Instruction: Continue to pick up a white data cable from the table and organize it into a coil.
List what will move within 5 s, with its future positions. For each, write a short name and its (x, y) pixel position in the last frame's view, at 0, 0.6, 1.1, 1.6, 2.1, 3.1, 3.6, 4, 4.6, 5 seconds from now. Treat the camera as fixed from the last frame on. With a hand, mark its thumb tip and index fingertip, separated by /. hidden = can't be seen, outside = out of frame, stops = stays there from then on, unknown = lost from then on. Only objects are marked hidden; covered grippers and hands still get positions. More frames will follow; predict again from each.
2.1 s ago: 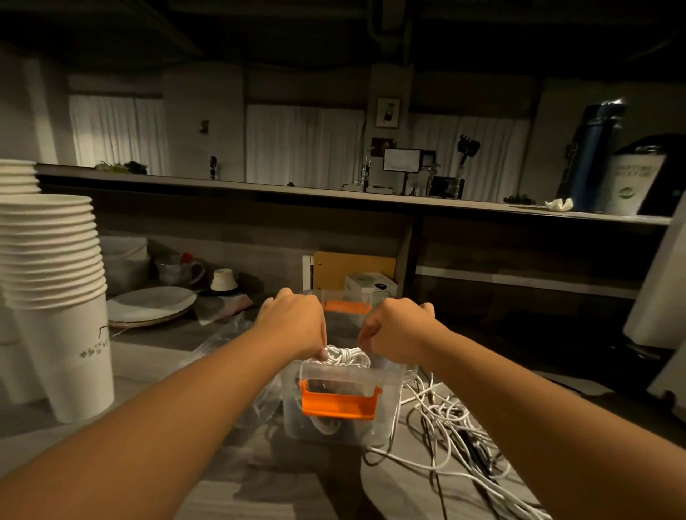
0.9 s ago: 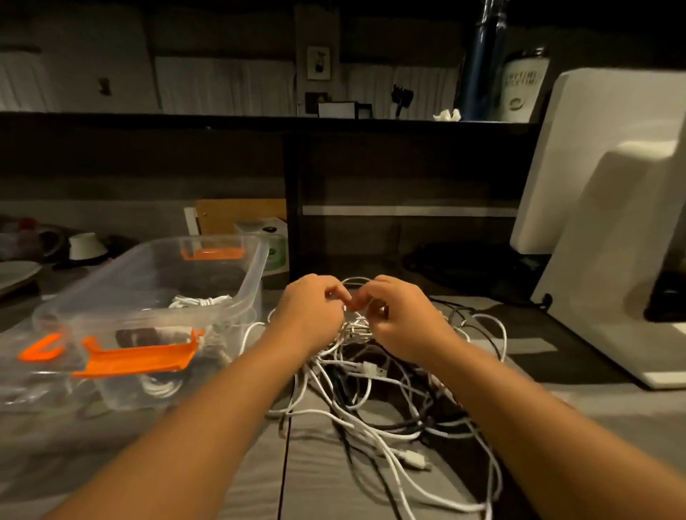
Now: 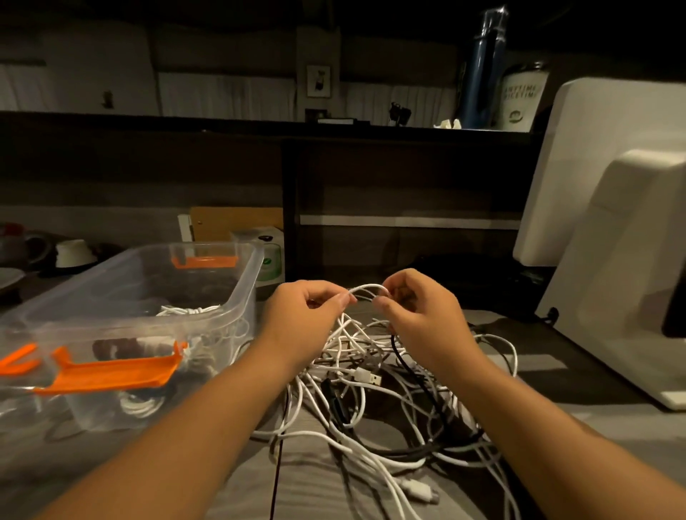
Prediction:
white data cable: (367, 292) (351, 291) (368, 285) (402, 269) (397, 268) (406, 264) (394, 270) (394, 279) (402, 275) (407, 275)
left hand: (343, 291)/(357, 296) (329, 271)/(334, 264) (361, 292)/(342, 266) (381, 334)/(395, 325) (382, 313)/(384, 319) (380, 307)/(391, 309) (339, 260)/(354, 274) (357, 283)/(361, 297) (322, 268)/(338, 271) (340, 260)/(350, 254)
right hand: (375, 294)/(378, 293) (381, 328)/(364, 326) (359, 311)/(363, 321) (397, 276)/(385, 279) (383, 276)/(370, 278) (393, 265)/(376, 272) (381, 280)/(366, 287) (378, 288)/(363, 293) (389, 285)/(371, 288) (362, 296)/(349, 304)

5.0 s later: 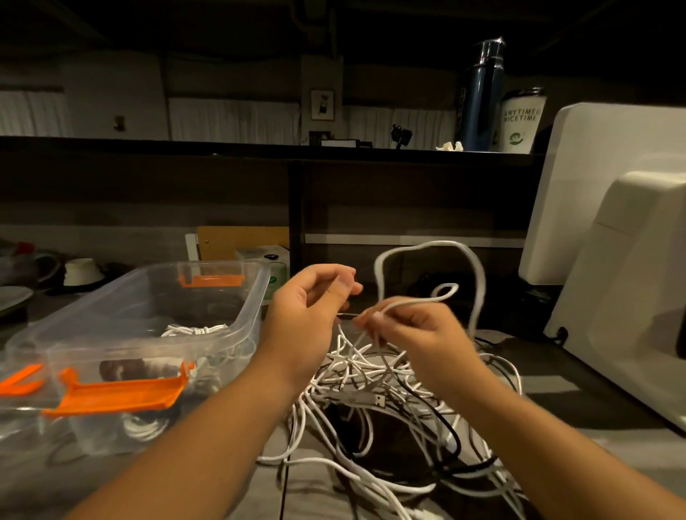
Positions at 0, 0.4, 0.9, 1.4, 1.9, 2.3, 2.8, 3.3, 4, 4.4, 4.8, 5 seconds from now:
white data cable: (413, 295) (410, 279) (417, 292) (385, 304) (433, 284) (423, 304) (459, 289) (449, 292) (448, 291) (412, 287) (408, 298) (422, 302)
left hand: (346, 280)/(356, 274) (348, 301)/(364, 310) (377, 317)/(387, 315) (341, 278)/(358, 281) (375, 332)/(384, 346) (358, 297)/(372, 302) (366, 306)/(370, 302) (380, 341)/(372, 355) (402, 337)/(394, 329) (326, 265)/(352, 266) (341, 273)/(379, 296) (360, 282)/(366, 287)
right hand: (369, 316)/(355, 324) (414, 284)/(397, 291) (400, 292)/(385, 304) (369, 329)/(355, 340) (416, 283)/(402, 285) (361, 332)/(349, 344) (401, 296)/(378, 299) (410, 296)/(395, 292) (424, 287)/(411, 282) (368, 328)/(351, 337) (348, 338)/(326, 345) (372, 312)/(350, 315)

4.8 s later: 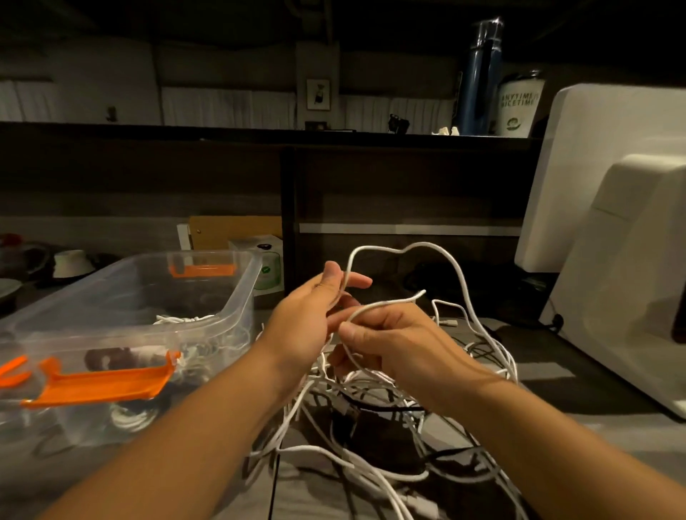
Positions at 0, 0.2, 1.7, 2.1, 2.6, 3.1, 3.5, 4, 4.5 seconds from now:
white data cable: (402, 284) (416, 289) (329, 346) (339, 324) (373, 301) (374, 304) (338, 280) (369, 302) (376, 299)
left hand: (332, 259)/(372, 283) (352, 268)/(359, 274) (316, 268)/(337, 281) (321, 274)/(341, 298) (368, 270)/(399, 323) (358, 265)/(407, 291) (374, 295)/(357, 250) (408, 313)/(406, 291) (385, 312)/(409, 319)
right hand: (340, 326)/(318, 333) (365, 299)/(342, 302) (316, 362)/(325, 372) (349, 337)/(355, 348) (390, 283)/(385, 281) (361, 334)/(350, 352) (325, 356)/(326, 356) (389, 294)/(387, 287) (396, 301)/(383, 288)

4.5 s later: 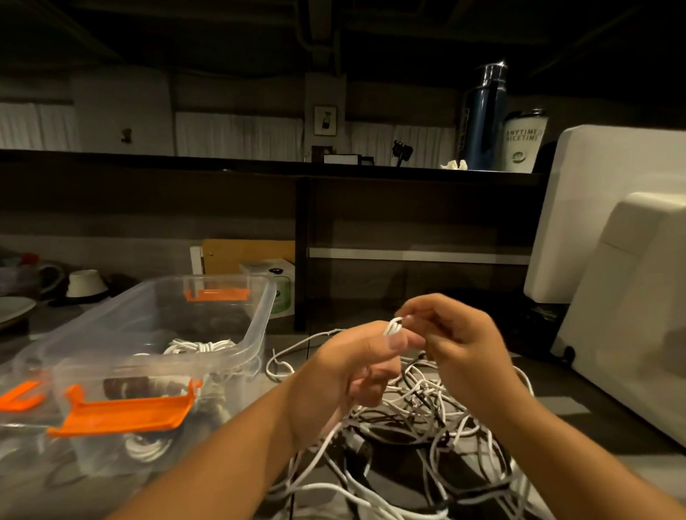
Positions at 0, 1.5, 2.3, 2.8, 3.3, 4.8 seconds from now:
white data cable: (392, 330) (392, 335) (351, 315) (380, 340) (383, 334) (389, 342)
left hand: (405, 346)/(425, 351) (417, 370)/(430, 358) (398, 331)/(382, 308) (425, 359)/(419, 342) (393, 314)/(421, 352) (428, 384)/(425, 364)
right hand: (410, 332)/(398, 319) (410, 315)/(404, 317) (371, 363)/(355, 376) (399, 316)/(393, 329) (393, 328)/(380, 338) (415, 311)/(408, 310)

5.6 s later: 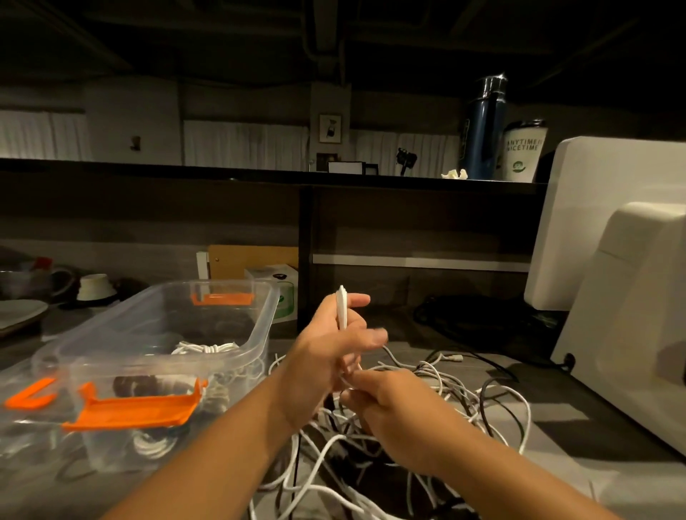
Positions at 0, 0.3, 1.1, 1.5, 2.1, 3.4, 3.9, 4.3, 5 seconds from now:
white data cable: (342, 316) (364, 327) (381, 336) (336, 322) (362, 327) (369, 336) (378, 326) (367, 326) (349, 331)
left hand: (388, 345)/(377, 305) (413, 351)/(387, 318) (370, 316)/(392, 355) (348, 280)/(369, 282) (342, 298)/(372, 330) (363, 314)/(372, 312) (359, 305)/(366, 312) (339, 306)/(333, 316) (319, 303)/(323, 317)
right hand: (337, 388)/(335, 402) (372, 382)/(374, 406) (388, 329)/(379, 353) (352, 377)/(339, 399) (408, 360)/(400, 341) (400, 326)/(379, 335) (406, 323)/(392, 328) (397, 325)/(379, 334) (351, 372)/(349, 383)

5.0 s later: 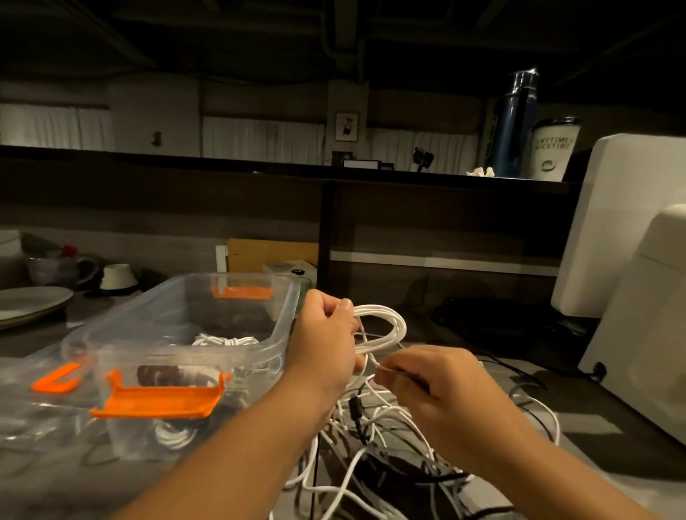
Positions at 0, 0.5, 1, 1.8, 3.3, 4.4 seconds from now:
white data cable: (373, 329) (385, 345) (425, 357) (431, 373) (419, 363) (418, 385)
left hand: (342, 299)/(347, 313) (375, 322)/(379, 336) (429, 339)/(420, 342) (419, 377)/(415, 362) (404, 366)/(403, 352) (406, 393)/(412, 377)
right hand: (375, 371)/(372, 382) (402, 353)/(394, 362) (435, 317)/(431, 338) (425, 341)/(422, 357) (410, 371)/(397, 375) (411, 361)/(417, 361)

